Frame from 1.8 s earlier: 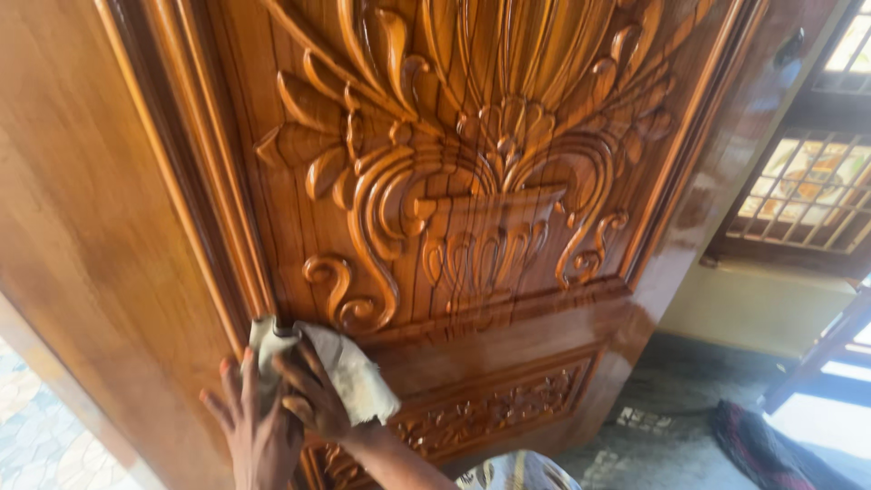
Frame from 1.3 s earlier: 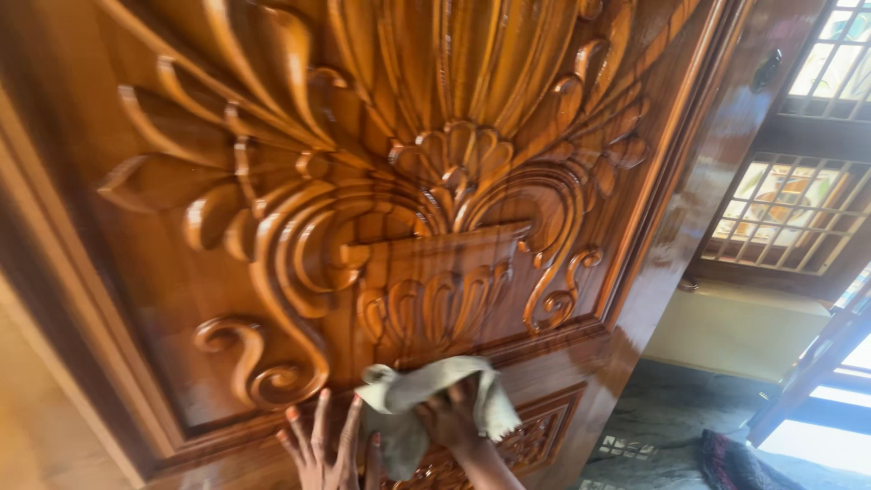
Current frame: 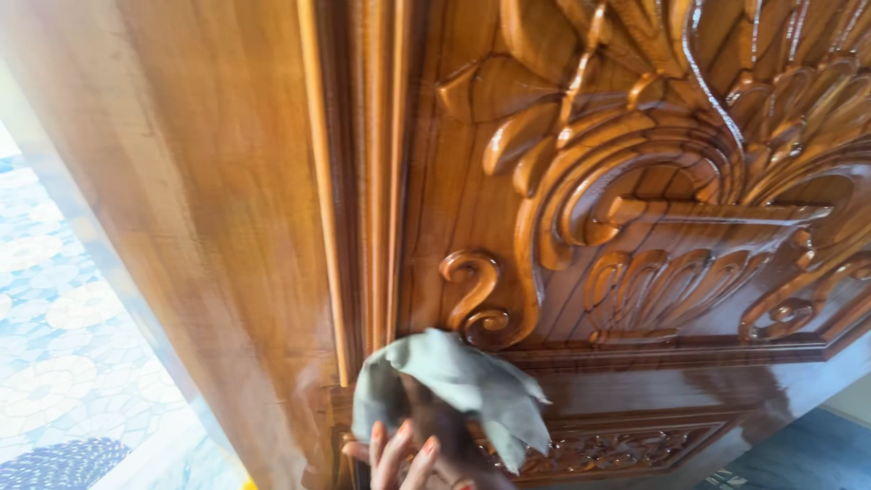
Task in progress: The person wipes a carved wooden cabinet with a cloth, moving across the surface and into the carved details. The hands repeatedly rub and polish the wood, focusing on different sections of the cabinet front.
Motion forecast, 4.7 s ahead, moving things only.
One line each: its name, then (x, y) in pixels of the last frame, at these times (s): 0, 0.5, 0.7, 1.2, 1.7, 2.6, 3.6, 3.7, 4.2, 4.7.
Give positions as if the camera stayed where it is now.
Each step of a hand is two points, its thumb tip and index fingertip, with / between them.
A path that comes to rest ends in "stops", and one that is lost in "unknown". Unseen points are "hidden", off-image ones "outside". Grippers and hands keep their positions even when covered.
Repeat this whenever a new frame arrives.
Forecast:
pale grey-green cloth: (449, 388) (480, 387) (435, 383) (385, 400) (518, 394) (504, 388) (413, 393) (386, 398) (516, 393) (758, 392)
left hand: (451, 460)/(430, 441) (461, 412)/(445, 380) (464, 428)/(450, 401) (379, 414)/(357, 401) (477, 408)/(464, 383) (461, 404)/(448, 379) (371, 406)/(351, 393) (363, 412)/(351, 397) (464, 409)/(451, 385) (710, 422)/(710, 399)
right hand: (410, 398)/(418, 379) (410, 397)/(417, 379) (413, 398)/(420, 379) (435, 397)/(442, 378) (481, 382)/(489, 366) (499, 386)/(505, 369) (375, 407)/(381, 386) (371, 409)/(376, 388) (512, 385)/(521, 371) (724, 380)/(744, 375)

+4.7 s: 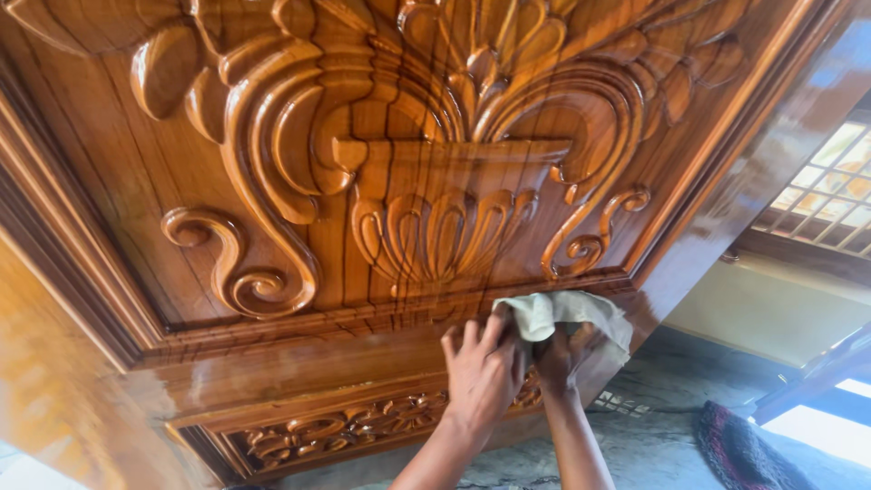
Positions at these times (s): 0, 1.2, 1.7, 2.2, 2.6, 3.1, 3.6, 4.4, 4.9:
pale grey-green cloth: (563, 318) (450, 326) (601, 299) (445, 326) (235, 369) (384, 336) (602, 304) (389, 316) (466, 307)
left hand: (513, 353)/(513, 331) (407, 355)/(392, 313) (546, 342)/(563, 300) (394, 374)/(393, 348) (193, 409)/(144, 374) (368, 386)/(355, 340) (539, 353)/(554, 313) (363, 356)/(332, 327) (413, 348)/(396, 314)
right hand: (548, 313)/(564, 305) (437, 321)/(437, 299) (605, 294)/(625, 288) (444, 331)/(450, 312) (247, 386)/(250, 368) (372, 354)/(373, 328) (594, 312)/(624, 299) (409, 328)/(408, 315) (485, 307)/(494, 299)

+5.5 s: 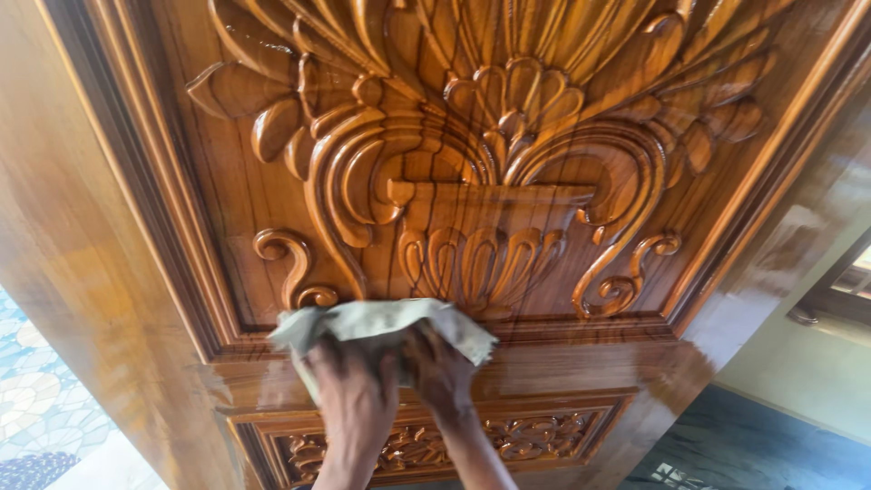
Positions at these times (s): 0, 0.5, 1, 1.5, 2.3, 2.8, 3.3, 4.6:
pale grey-green cloth: (381, 333) (502, 185) (520, 234) (518, 180) (523, 132) (523, 178) (569, 34) (369, 11)
left hand: (386, 355)/(345, 339) (514, 204)/(471, 136) (513, 263)/(493, 202) (517, 204)/(504, 132) (526, 167)/(508, 88) (501, 207)/(497, 141) outside (320, 38)/outside
right hand: (394, 353)/(406, 330) (526, 200)/(558, 151) (529, 242)/(559, 187) (528, 208)/(542, 161) (528, 185)/(533, 135) (513, 208)/(518, 158) (587, 1)/outside (378, 59)/outside

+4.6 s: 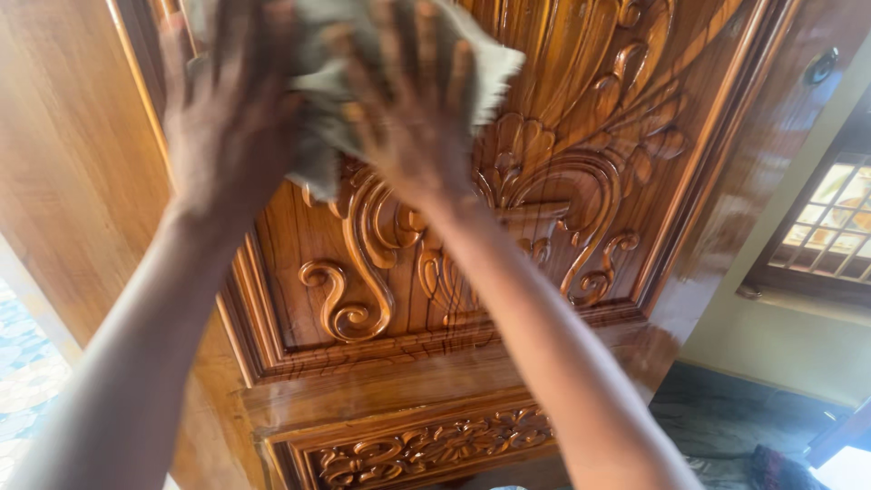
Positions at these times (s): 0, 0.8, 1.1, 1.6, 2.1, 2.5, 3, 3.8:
pale grey-green cloth: (340, 75) (592, 65) (674, 98) (408, 67) (412, 96) (635, 113) (629, 92) (487, 39)
left hand: (302, 100)/(278, 13) (610, 102)/(641, 24) (677, 140)/(715, 78) (418, 114)/(421, 39) (429, 159)/(442, 68) (622, 174)/(667, 100) (618, 119)/(643, 41) (500, 94)/outside
right hand: (349, 109)/(347, 43) (670, 81)/(713, 21) (681, 120)/(718, 75) (429, 64)/(448, 1) (437, 92)/(454, 34) (679, 130)/(722, 85) (647, 88)/(682, 35) (498, 33)/outside

